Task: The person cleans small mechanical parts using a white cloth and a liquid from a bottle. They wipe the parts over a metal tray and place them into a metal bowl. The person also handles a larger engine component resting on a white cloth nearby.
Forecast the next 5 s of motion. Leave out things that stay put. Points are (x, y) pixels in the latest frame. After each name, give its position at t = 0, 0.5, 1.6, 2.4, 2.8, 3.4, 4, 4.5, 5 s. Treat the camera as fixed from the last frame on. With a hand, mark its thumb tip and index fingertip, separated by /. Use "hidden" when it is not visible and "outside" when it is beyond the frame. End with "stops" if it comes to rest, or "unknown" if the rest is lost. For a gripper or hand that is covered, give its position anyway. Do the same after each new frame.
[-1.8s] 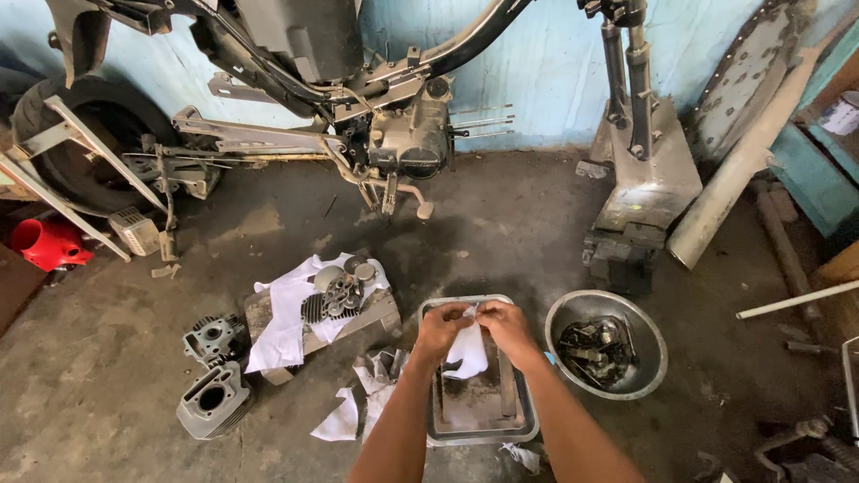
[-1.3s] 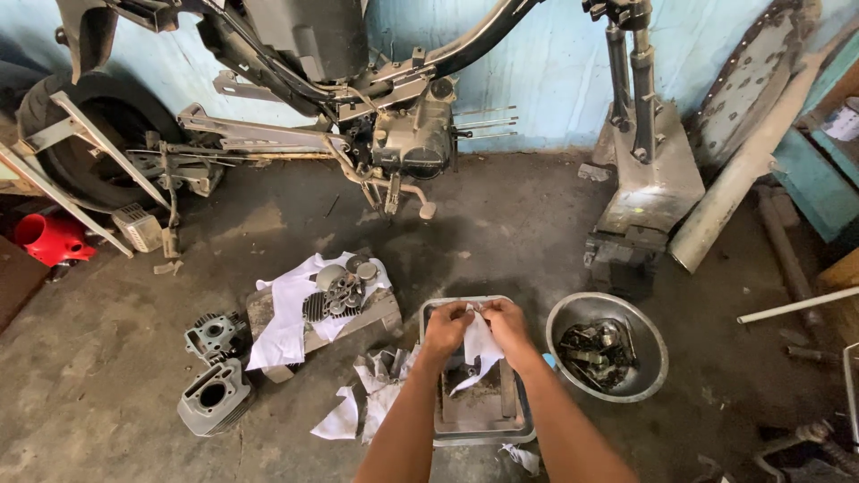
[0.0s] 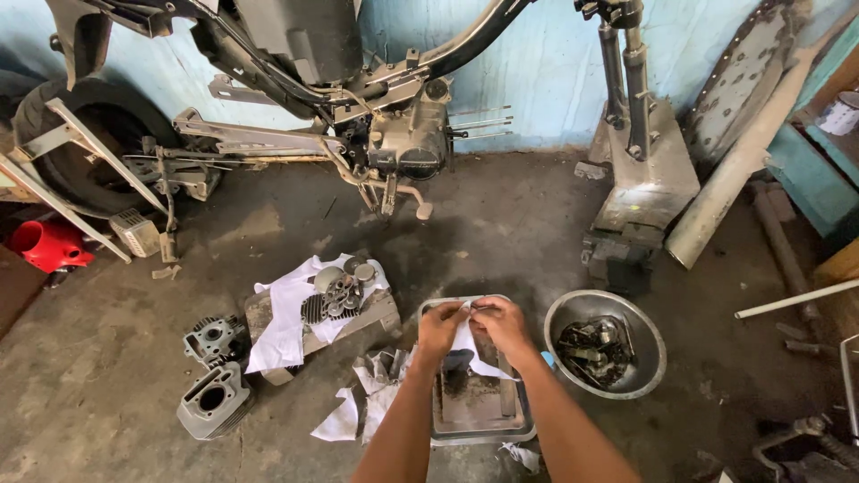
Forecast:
white wiping cloth: (466, 343) (469, 344) (467, 346) (402, 370) (393, 380) (408, 374) stops
small metal pin: (471, 309) (487, 309) (476, 311) (448, 320) (441, 313) (380, 333) (329, 337) (309, 300) (323, 288)
left hand: (468, 313)/(465, 308) (469, 314)/(466, 313) (463, 313)/(462, 316) (391, 336)/(388, 344) (381, 348)/(381, 356) (323, 340)/(329, 341) (299, 363)/(299, 348) (298, 361)/(296, 342) (290, 372)/(292, 342)
right hand: (472, 313)/(476, 301) (473, 316)/(476, 302) (470, 315)/(473, 304) (449, 307)/(449, 309) (430, 312)/(433, 315) (381, 329)/(384, 329) (329, 340)/(327, 335) (310, 301)/(309, 300) (317, 296)/(319, 295)

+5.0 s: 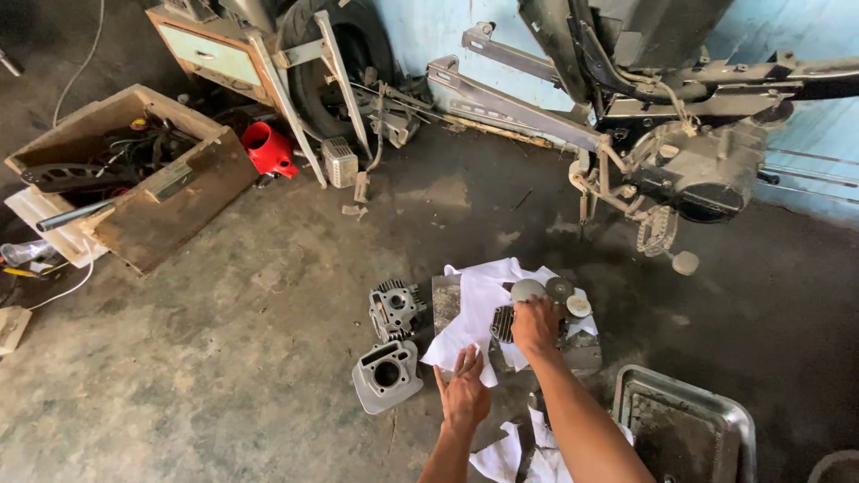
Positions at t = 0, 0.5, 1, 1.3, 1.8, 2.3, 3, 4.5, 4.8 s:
small dark metal part: outside outside outside outside outside outside (697, 477) (725, 454) (712, 448)
left hand: (474, 388)/(480, 353) (492, 377)/(481, 345) (583, 385)/(593, 364) (669, 422)/(678, 406) (670, 437)/(667, 420) (654, 430)/(644, 434) (643, 447)/(641, 444) (713, 464)/(719, 444) (706, 470)/(707, 450)
right hand: (517, 312)/(518, 311) (591, 330)/(590, 325) (696, 438)/(691, 428) outside outside outside (698, 471)/(684, 469) outside outside

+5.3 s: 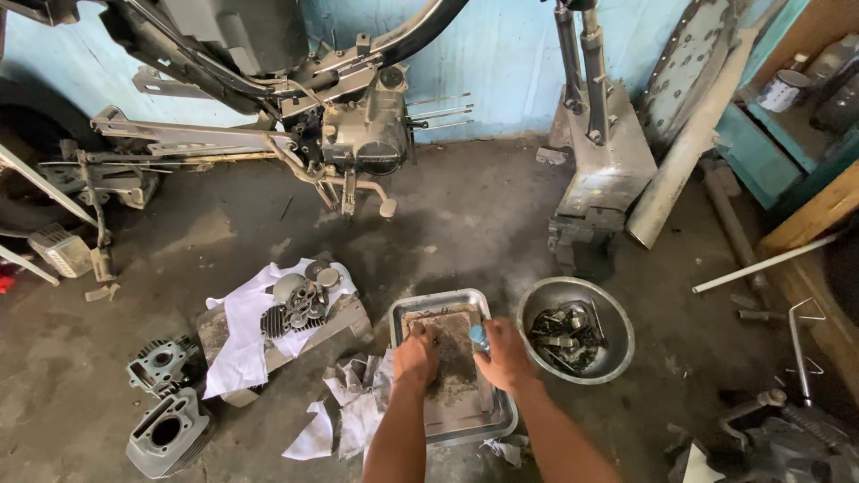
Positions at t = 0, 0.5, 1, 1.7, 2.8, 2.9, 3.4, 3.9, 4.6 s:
right hand: (478, 354)/(484, 325) (475, 348)/(470, 325) (473, 345)/(473, 331) (471, 344)/(468, 321) (476, 343)/(467, 321) (477, 344)/(467, 321) (477, 344)/(469, 320) (478, 342)/(467, 321) (486, 350)/(499, 319)

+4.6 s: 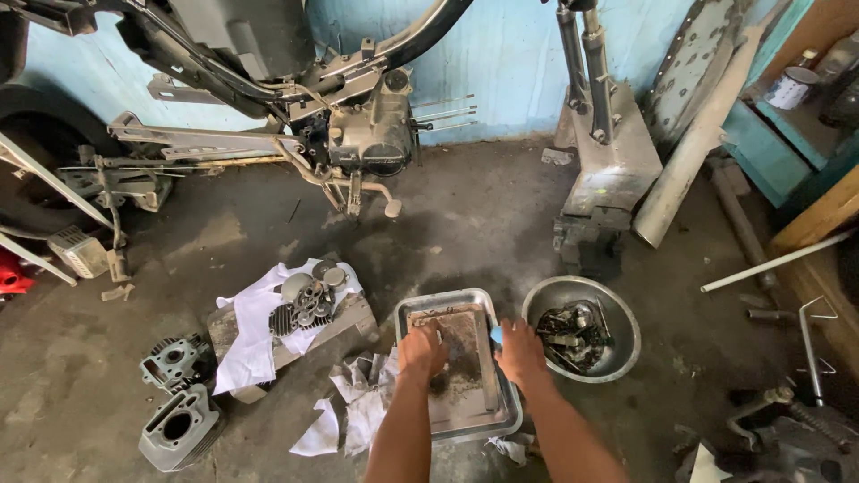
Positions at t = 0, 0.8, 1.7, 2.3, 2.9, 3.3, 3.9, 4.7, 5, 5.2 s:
white wiping cloth: (389, 366) (389, 366) (441, 349) (466, 324) (465, 336) stops
plastic bottle with blue cap: (507, 343) (520, 361) (526, 358) stops
small dark metal part: (438, 335) (438, 338) (433, 319) (443, 325) (450, 323) (452, 321) (449, 322) stops
left hand: (440, 341)/(436, 331) (442, 349)/(441, 339) (446, 326)/(439, 317) (446, 334)/(449, 322) (462, 330)/(456, 322) (457, 329)/(458, 328) (445, 327)/(449, 325) stops
right hand: (493, 349)/(506, 318) (506, 356)/(513, 335) (440, 339)/(442, 330) (472, 319)/(481, 310) (460, 330)/(463, 320) (468, 330)/(464, 321) (459, 325)/(464, 318) (453, 329)/(454, 321) (455, 316)/(459, 315) (452, 326)/(450, 317)

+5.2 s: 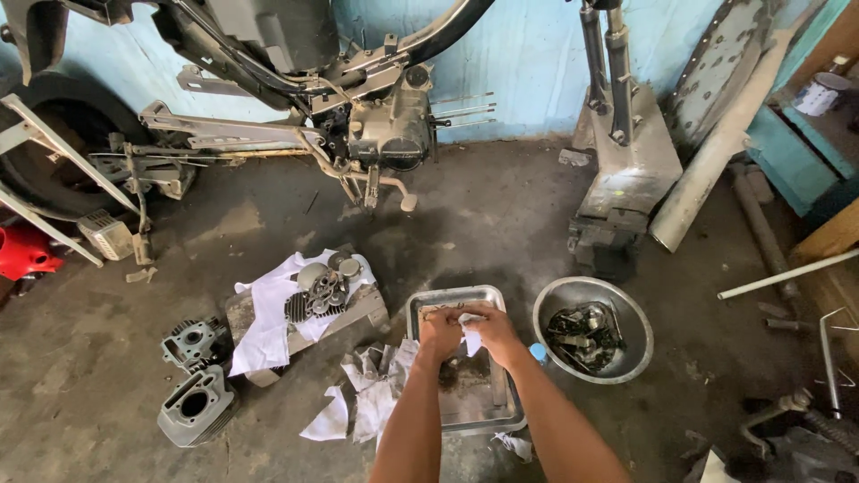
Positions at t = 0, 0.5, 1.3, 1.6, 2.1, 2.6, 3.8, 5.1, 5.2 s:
white wiping cloth: (471, 334) (476, 332) (476, 337) (475, 339) (472, 343) (473, 347) (472, 354) stops
left hand: (453, 323)/(462, 315) (456, 322)/(464, 317) (455, 321)/(449, 315) (464, 343)/(457, 323) (451, 339)/(454, 332) (453, 329)/(457, 325) (456, 334)/(456, 326) (459, 334)/(458, 326) (462, 332)/(458, 325)
right hand: (462, 321)/(460, 311) (476, 316)/(475, 314) (470, 321)/(475, 315) (469, 319)/(474, 321) (467, 326)/(472, 328) (467, 327)/(471, 325) (466, 339)/(468, 330) (469, 332)/(468, 327) (470, 331)/(467, 326)

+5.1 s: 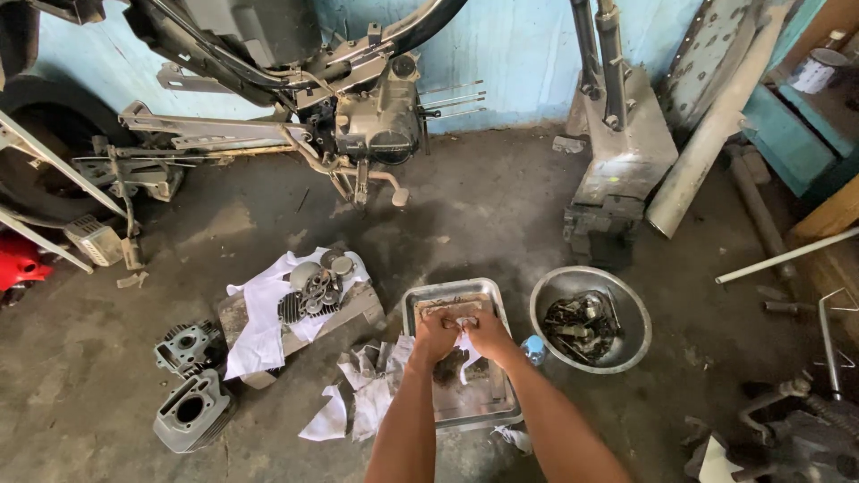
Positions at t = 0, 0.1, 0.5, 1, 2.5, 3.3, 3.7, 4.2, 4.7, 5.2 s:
white wiping cloth: (467, 346) (466, 348) (464, 343) (457, 329) stops
small dark metal part: hidden hidden hidden (437, 312) (452, 304) (461, 304) (457, 297) (457, 300) (453, 304) (460, 301)
left hand: (456, 328)/(455, 319) (459, 326)/(454, 318) (461, 327)/(465, 315) (448, 313)/(447, 306) (457, 307)/(454, 303) stops
right hand: (465, 325)/(465, 320) (466, 325)/(463, 320) (468, 327)/(470, 314) (459, 312)/(465, 307) (464, 309)/(467, 302) (477, 302)/(470, 295) (463, 299)/(464, 287) (477, 298)/(469, 294) (458, 313)/(458, 299) (465, 309)/(465, 297)

